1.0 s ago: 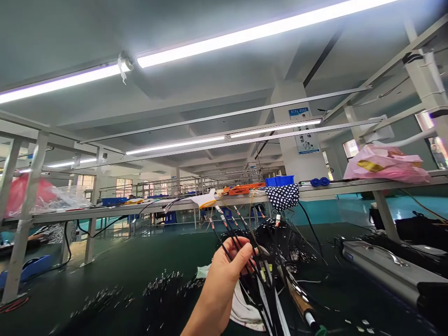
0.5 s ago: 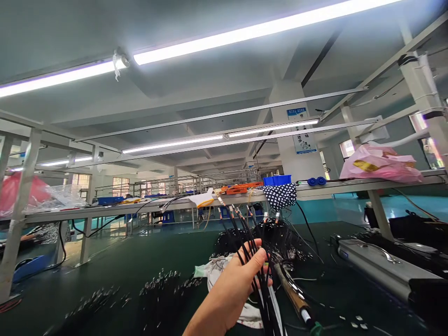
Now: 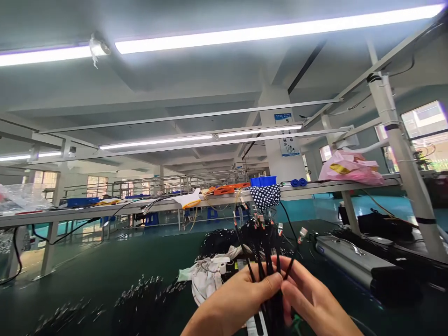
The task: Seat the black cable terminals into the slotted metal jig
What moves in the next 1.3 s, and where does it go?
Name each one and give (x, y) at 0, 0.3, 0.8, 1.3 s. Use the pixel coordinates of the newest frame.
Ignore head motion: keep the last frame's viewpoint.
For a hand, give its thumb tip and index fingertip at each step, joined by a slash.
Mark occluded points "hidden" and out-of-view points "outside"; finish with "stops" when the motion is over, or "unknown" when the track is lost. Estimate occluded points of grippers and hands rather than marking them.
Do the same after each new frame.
bundle of black cables with metal terminals: (272, 294) (296, 298) (297, 293) (301, 303)
left hand: (291, 273)/(298, 296) (305, 294)/(309, 304) (324, 327)/outside (315, 295)/(336, 324)
right hand: (280, 278)/(268, 264) (289, 247)/(281, 259) (286, 249)/(282, 264) (287, 253)/(280, 268)

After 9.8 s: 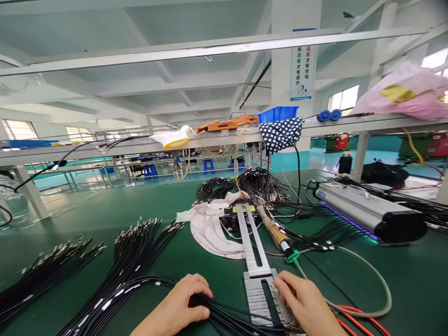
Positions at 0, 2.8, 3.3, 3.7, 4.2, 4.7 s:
bundle of black cables with metal terminals: (193, 301) (181, 300) stops
left hand: (205, 318)/(214, 301) (237, 288)/(237, 298) (240, 282)/(242, 291) (244, 284)/(247, 293) (247, 287)/(252, 295) (250, 291)/(255, 297)
right hand: (274, 277)/(281, 298) (279, 287)/(270, 295) (286, 286)/(277, 295) (286, 279)/(279, 288) (281, 279)/(278, 289) (282, 288)/(265, 287)

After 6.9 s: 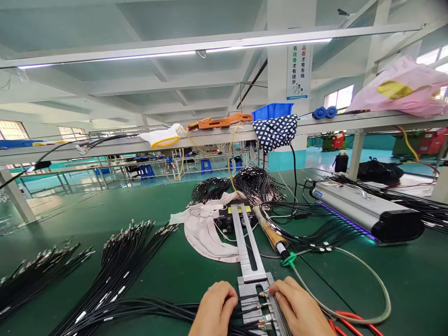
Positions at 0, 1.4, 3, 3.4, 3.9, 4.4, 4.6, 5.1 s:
bundle of black cables with metal terminals: (168, 311) (168, 311) (168, 311) (165, 315) (155, 319) (183, 329) (171, 317) (167, 314)
left hand: (232, 295)/(234, 309) (234, 299)/(239, 312) (236, 316)/(238, 317) outside/(241, 335) (218, 317)/(228, 314) (199, 309)/(203, 312) (211, 320)/(219, 317) (224, 310)/(227, 312)
right hand: (279, 288)/(268, 295) (276, 292)/(264, 298) (285, 288)/(271, 291) (285, 301)/(271, 303) unknown

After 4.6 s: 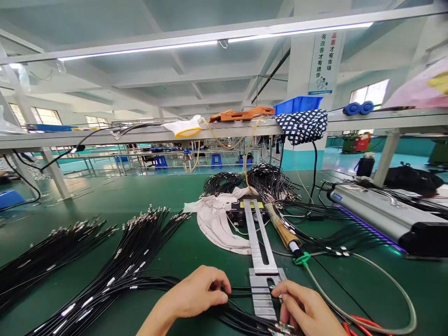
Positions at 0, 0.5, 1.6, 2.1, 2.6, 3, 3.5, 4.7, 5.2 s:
left hand: (225, 300)/(232, 298) (238, 293)/(241, 295) (248, 288)/(250, 300) (252, 289)/(253, 300) (254, 295)/(259, 302) (256, 308)/(259, 303) (244, 319)/(254, 307) (243, 301)/(251, 309) (246, 309)/(261, 309)
right hand: (278, 294)/(271, 299) (280, 290)/(274, 297) (289, 278)/(283, 287) (289, 279)/(284, 287) (281, 293)/(268, 289) (283, 318)/(262, 300) (290, 277)/(280, 274) (295, 274)/(289, 278) (284, 294)/(273, 296)

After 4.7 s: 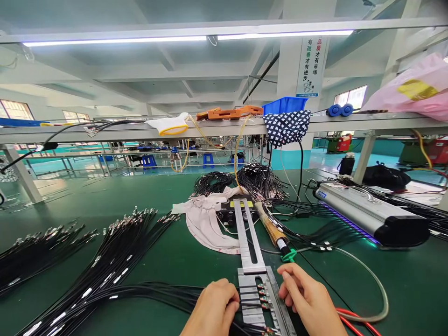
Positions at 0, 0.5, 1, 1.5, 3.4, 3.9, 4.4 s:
bundle of black cables with metal terminals: (171, 296) (171, 296) (171, 296) (170, 299) (165, 303) stops
left hand: (230, 304)/(238, 311) (233, 312)/(248, 311) (246, 320)/(245, 322) outside/(239, 332) (229, 322)/(232, 327) (241, 314)/outside (242, 321)/(234, 315)
right hand: (281, 272)/(275, 276) (270, 294)/(260, 296) (269, 320)/(248, 311) (273, 275)/(267, 282) (271, 290)/(265, 298) unknown

